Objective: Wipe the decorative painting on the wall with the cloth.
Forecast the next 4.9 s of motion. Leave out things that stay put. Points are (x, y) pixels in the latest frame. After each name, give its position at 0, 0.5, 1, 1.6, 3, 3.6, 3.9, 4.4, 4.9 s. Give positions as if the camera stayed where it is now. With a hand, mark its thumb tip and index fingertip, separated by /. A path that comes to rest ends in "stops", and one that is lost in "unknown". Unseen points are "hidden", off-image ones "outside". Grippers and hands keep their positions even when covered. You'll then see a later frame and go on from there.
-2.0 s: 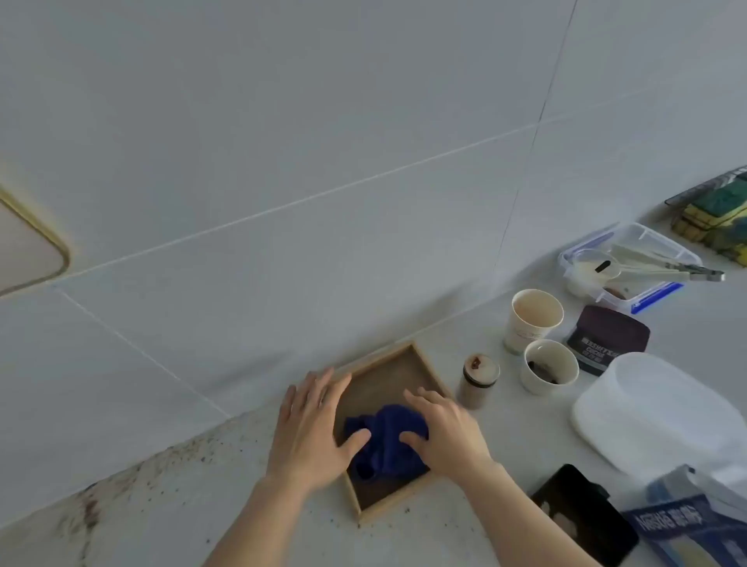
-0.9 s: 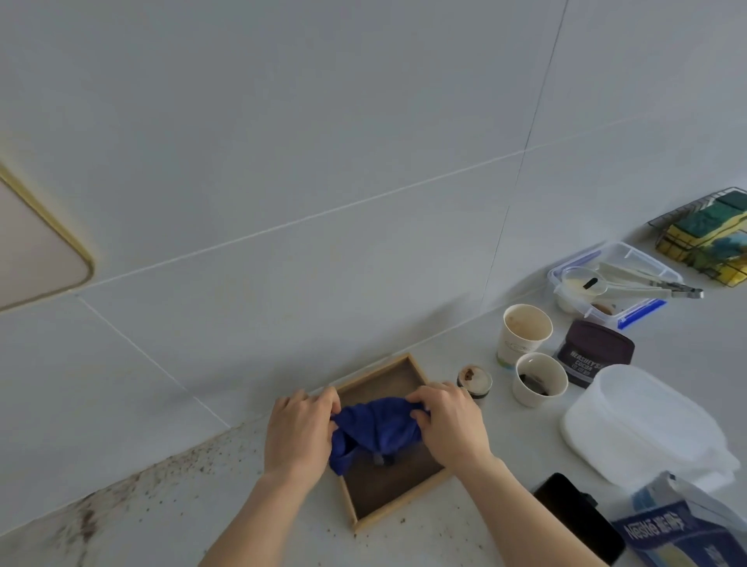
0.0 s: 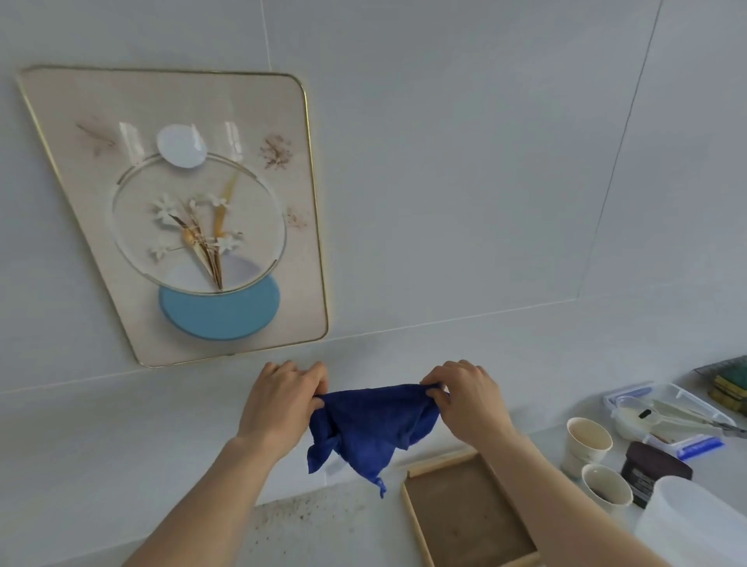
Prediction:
blue cloth: (370, 428) (236, 434) (222, 378) (246, 354) (294, 196) (310, 258) (315, 284) (291, 246) (272, 149)
left hand: (320, 390)/(320, 389) (177, 384)/(182, 373) (220, 317)/(223, 312) (241, 298)/(220, 276) (242, 223)/(229, 182) (247, 225)/(229, 183) stops
right hand: (440, 382)/(422, 384) (331, 367)/(315, 369) (253, 290)/(260, 292) (305, 295)/(255, 317) (278, 205)/(280, 180) (301, 276)/(293, 254) (318, 305)/(293, 286) (293, 250)/(299, 230) (278, 133)/(279, 114)

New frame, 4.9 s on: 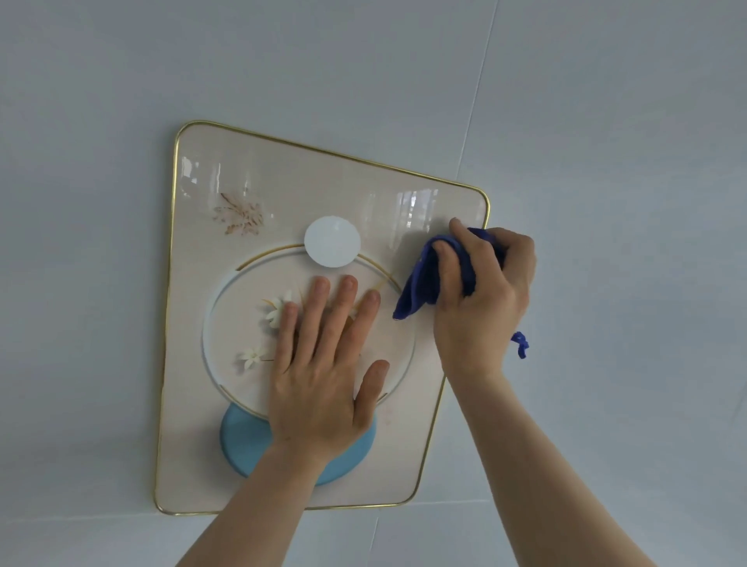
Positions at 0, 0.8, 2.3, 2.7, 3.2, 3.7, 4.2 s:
blue cloth: (449, 269) (459, 275) (476, 387) (438, 259) (400, 411) (411, 522) (415, 326)
left hand: (376, 353)/(365, 291) (370, 354)/(358, 290) (349, 358)/(351, 300) (343, 359)/(343, 303) (344, 355)/(342, 301) (350, 358)/(346, 299) (197, 293)/(161, 221)
right hand: (451, 249)/(456, 227) (410, 274)/(429, 241) (464, 344)/(501, 333) (414, 278)/(440, 242) (406, 428)/(397, 398) outside/(404, 555) (410, 301)/(421, 275)

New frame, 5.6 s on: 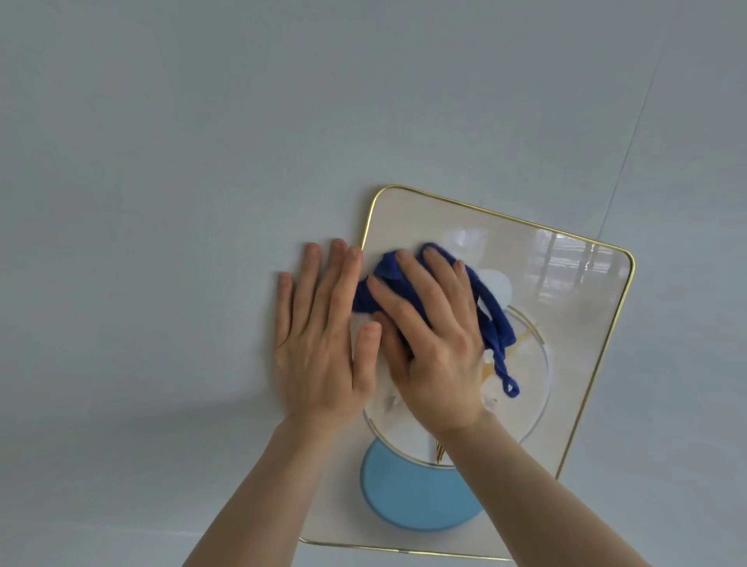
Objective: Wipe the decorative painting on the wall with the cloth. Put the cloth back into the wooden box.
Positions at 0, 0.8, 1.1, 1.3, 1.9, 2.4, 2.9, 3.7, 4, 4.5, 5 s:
blue cloth: (430, 295) (409, 505) (412, 531) outside outside outside outside outside outside outside outside
left hand: (368, 307)/(347, 248) (364, 314)/(349, 252) (364, 313)/(349, 254) (361, 309)/(349, 252) outside outside outside outside outside outside outside
right hand: (388, 304)/(387, 279) (377, 534)/(345, 505) (397, 548)/(359, 534) outside outside outside outside outside outside outside outside

